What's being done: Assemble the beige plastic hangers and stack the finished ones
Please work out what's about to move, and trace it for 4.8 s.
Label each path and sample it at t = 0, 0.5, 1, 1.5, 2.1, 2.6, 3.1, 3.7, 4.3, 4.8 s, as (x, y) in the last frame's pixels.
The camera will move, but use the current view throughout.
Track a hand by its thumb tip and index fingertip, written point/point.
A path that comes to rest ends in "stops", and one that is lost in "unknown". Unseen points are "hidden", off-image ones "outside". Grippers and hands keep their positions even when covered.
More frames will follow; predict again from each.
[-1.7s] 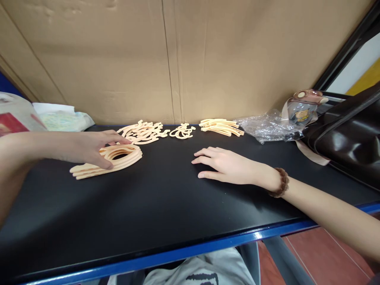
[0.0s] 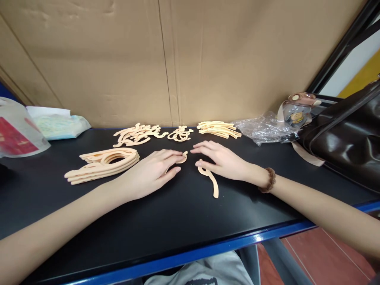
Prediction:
beige hanger hook: hidden hidden hidden (173, 134) (183, 156) (182, 183) (183, 183) (178, 178) stops
long beige hanger arm: hidden hidden hidden hidden hidden hidden hidden (209, 130) (194, 154) (197, 155)
long beige hanger arm: hidden hidden hidden hidden hidden hidden hidden (209, 127) (194, 150) (197, 152)
short notched beige hanger end piece: (182, 160) (184, 177) stops
left hand: (183, 169)/(189, 161) (182, 156)/(182, 144) (184, 155)/(183, 144) (177, 145)/(180, 134) (184, 150)/(185, 146) (192, 168)/(193, 167) (192, 170)/(194, 171) (181, 152)/(187, 146) (183, 155)/(187, 155) (185, 157)/(186, 158)
right hand: (197, 164)/(191, 154) (195, 161)/(189, 155) (192, 162)/(189, 155) (194, 164)/(190, 158) (214, 137)/(214, 133) (230, 133)/(232, 132) (230, 133)/(233, 133) (222, 127)/(218, 129) (205, 149)/(201, 150) (203, 153)/(206, 153)

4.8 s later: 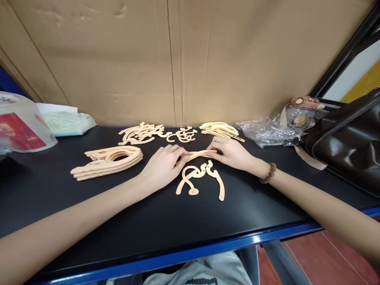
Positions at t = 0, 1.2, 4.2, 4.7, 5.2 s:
long beige hanger arm: (201, 152) (195, 147) stops
left hand: (189, 157)/(190, 158) (180, 153)/(182, 152) unknown
right hand: (207, 153)/(209, 154) (214, 147)/(211, 145) (207, 154)/(206, 153) stops

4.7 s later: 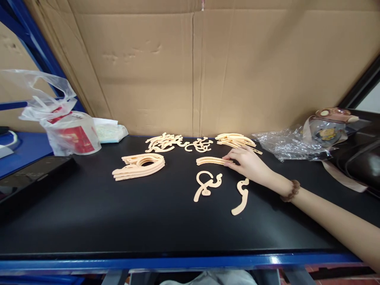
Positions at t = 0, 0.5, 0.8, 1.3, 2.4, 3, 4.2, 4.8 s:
beige hanger hook: (199, 180) (199, 180) (199, 180) (199, 180) (201, 178) (207, 172) (220, 153) (218, 158)
right hand: (224, 162)/(224, 163) (224, 163)/(224, 162) (225, 162)/(225, 160) (225, 161)/(226, 161) (223, 171)/(219, 170) (219, 176)/(217, 172) (226, 157)/(226, 160) (226, 159)/(225, 162)

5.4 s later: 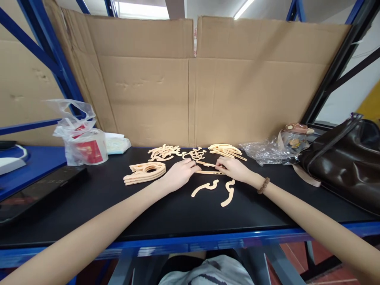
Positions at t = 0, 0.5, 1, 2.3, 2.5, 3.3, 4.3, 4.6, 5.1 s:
beige hanger hook: (210, 164) (210, 164) (210, 164) (216, 156) (218, 159) (219, 166) (213, 169) stops
long beige hanger arm: (208, 173) (210, 173) (209, 176) (188, 178) (188, 180) (190, 177) (181, 173) stops
left hand: (192, 170)/(197, 172) (189, 171)/(200, 173) (196, 167)/(200, 172) (208, 182)/(205, 185) (207, 181)/(204, 183) (213, 185)/(200, 186) (213, 185)/(201, 187) (212, 186)/(201, 186) (209, 185)/(200, 184)
right hand: (216, 166)/(218, 169) (216, 167)/(218, 170) (217, 166)/(218, 169) (214, 166)/(215, 168) (213, 170)/(215, 167) (213, 180)/(218, 172) (210, 183)/(211, 177) (207, 184)/(212, 178) (205, 184)/(212, 178)

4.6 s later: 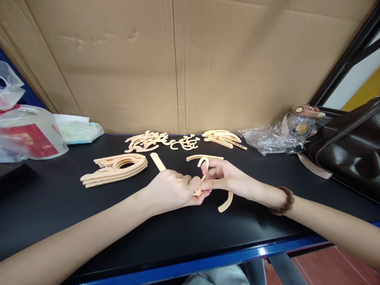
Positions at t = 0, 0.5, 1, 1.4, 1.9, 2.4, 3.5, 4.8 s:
beige hanger hook: (207, 167) (208, 168) (209, 168) (211, 166) (214, 159) (202, 143) (182, 145) (193, 148)
long beige hanger arm: (163, 168) (164, 166) (163, 166) (163, 166) (159, 164) (177, 171) (163, 177) (169, 180)
left hand: (206, 189)/(191, 187) (202, 186)/(190, 184) (203, 183)/(187, 185) (202, 181)/(188, 183) (201, 176)/(191, 172) (192, 160)/(194, 161) (185, 157)/(185, 157) (190, 162)/(193, 161)
right hand: (199, 188)/(206, 177) (196, 186)/(206, 177) (200, 182)/(208, 176) (199, 180)/(208, 176) (202, 172)/(211, 169) (212, 155)/(212, 153) (216, 150)/(219, 159) (218, 152)/(216, 157)

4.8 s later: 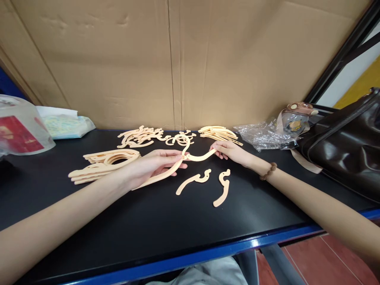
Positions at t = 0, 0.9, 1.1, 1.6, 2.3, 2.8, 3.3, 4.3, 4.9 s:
beige hanger hook: (188, 143) (195, 152) (196, 152) (192, 148) (196, 146) (197, 148) (198, 149) (190, 151) (196, 152)
long beige hanger arm: (163, 176) (168, 183) (170, 184) (169, 181) (167, 182) (168, 181) stops
long beige hanger arm: (201, 158) (205, 163) (206, 163) (202, 165) (202, 166) (203, 164) (204, 167) stops
left hand: (185, 157)/(188, 156) (192, 166)/(195, 163) (193, 168)/(196, 166) (191, 163)/(194, 163) (192, 163)/(196, 159) (192, 165)/(197, 160) (193, 166)/(198, 161) (193, 164)/(191, 167) (193, 167)/(192, 169)
right hand: (213, 148)/(211, 153) (212, 146)/(209, 152) (213, 145)/(209, 153) (199, 172)/(207, 171) (199, 173)/(196, 169) (201, 170)/(196, 167) (200, 174)/(195, 168) stops

